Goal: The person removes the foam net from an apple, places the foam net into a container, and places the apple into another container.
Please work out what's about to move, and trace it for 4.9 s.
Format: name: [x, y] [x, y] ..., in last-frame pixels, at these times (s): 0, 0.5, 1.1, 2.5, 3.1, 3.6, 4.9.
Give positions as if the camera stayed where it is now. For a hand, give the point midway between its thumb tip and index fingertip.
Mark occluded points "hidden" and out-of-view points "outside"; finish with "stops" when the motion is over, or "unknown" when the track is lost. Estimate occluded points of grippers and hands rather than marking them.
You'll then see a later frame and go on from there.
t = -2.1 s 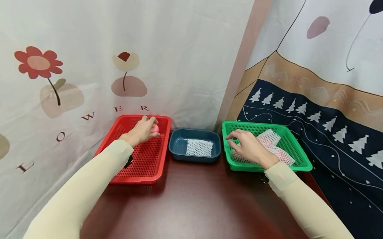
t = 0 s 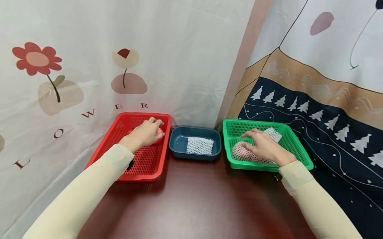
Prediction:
left hand: [158, 130] [162, 135] [176, 144] [207, 159] [219, 159] [226, 158] [228, 152]
right hand: [236, 142] [237, 146] [236, 150] [233, 152] stops

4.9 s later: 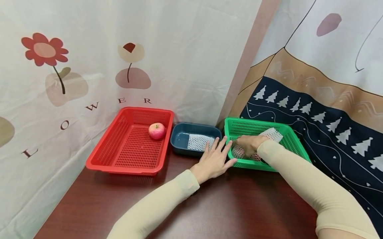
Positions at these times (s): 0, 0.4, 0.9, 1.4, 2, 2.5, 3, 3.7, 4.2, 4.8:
red apple: [240, 151] [240, 151] [240, 151] [239, 149] [239, 146] [239, 142] [239, 137] [239, 133] stops
white foam net: [239, 151] [239, 151] [239, 151] [239, 150] [238, 146] [237, 142] [238, 137] [238, 133] stops
right hand: [233, 153] [233, 152] [234, 152] [234, 151] [232, 147] [231, 143] [230, 139] [230, 132] [231, 131] [233, 131]

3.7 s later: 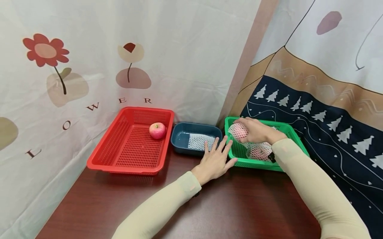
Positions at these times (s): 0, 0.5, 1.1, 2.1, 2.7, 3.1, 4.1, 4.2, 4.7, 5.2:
red apple: [239, 132] [240, 131] [241, 132] [234, 136] [229, 142] [226, 145] [214, 151] [214, 152] [209, 153] [206, 155]
white foam net: [238, 132] [239, 131] [240, 131] [232, 136] [227, 142] [224, 145] [212, 151] [211, 151] [207, 153] [204, 154]
right hand: [231, 132] [232, 130] [234, 131] [224, 135] [220, 141] [216, 144] [205, 150] [204, 151] [199, 153] [196, 154]

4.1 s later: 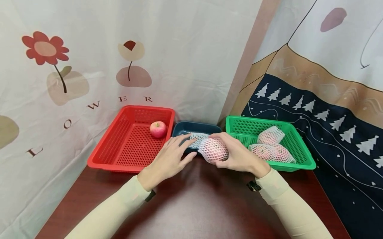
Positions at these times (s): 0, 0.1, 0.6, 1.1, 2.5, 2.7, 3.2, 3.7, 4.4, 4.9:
red apple: [215, 150] [214, 151] [209, 153] [206, 154] [201, 158] [199, 158] [196, 159] [190, 156] [188, 154] [184, 152]
white foam net: [212, 150] [212, 150] [207, 153] [204, 153] [202, 158] [203, 158] [202, 159] [200, 156] [199, 154] [198, 153]
left hand: [190, 148] [189, 148] [187, 150] [186, 152] [191, 157] [191, 159] [192, 160] [189, 157] [185, 156] [182, 153]
right hand: [205, 150] [204, 150] [199, 152] [196, 153] [193, 158] [193, 158] [191, 158] [197, 157] [203, 153] [205, 156]

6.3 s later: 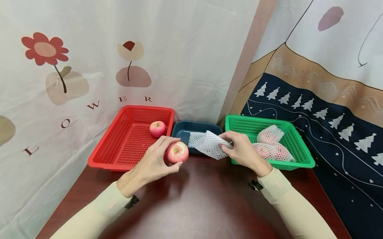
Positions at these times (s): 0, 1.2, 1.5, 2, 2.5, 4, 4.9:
white foam net: [213, 145] [203, 126] [201, 123] [198, 123] [196, 132] [195, 136] [199, 136]
right hand: [213, 143] [203, 124] [202, 122] [200, 122] [198, 132] [192, 142] [193, 141]

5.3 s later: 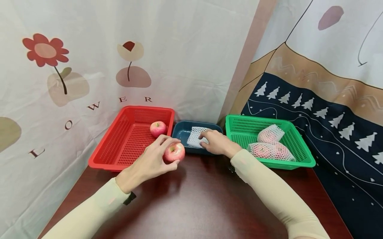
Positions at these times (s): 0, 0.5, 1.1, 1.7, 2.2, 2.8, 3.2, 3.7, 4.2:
red apple: [174, 153] [172, 149] [169, 145] [162, 139] [158, 135] [153, 132] [150, 128] [147, 125] [144, 125]
left hand: [174, 153] [171, 150] [169, 146] [161, 139] [157, 135] [151, 132] [147, 128] [143, 124] [140, 123]
right hand: [194, 142] [197, 143] [200, 144] [203, 144] [209, 142] [216, 139] [221, 138] [226, 138] [231, 136]

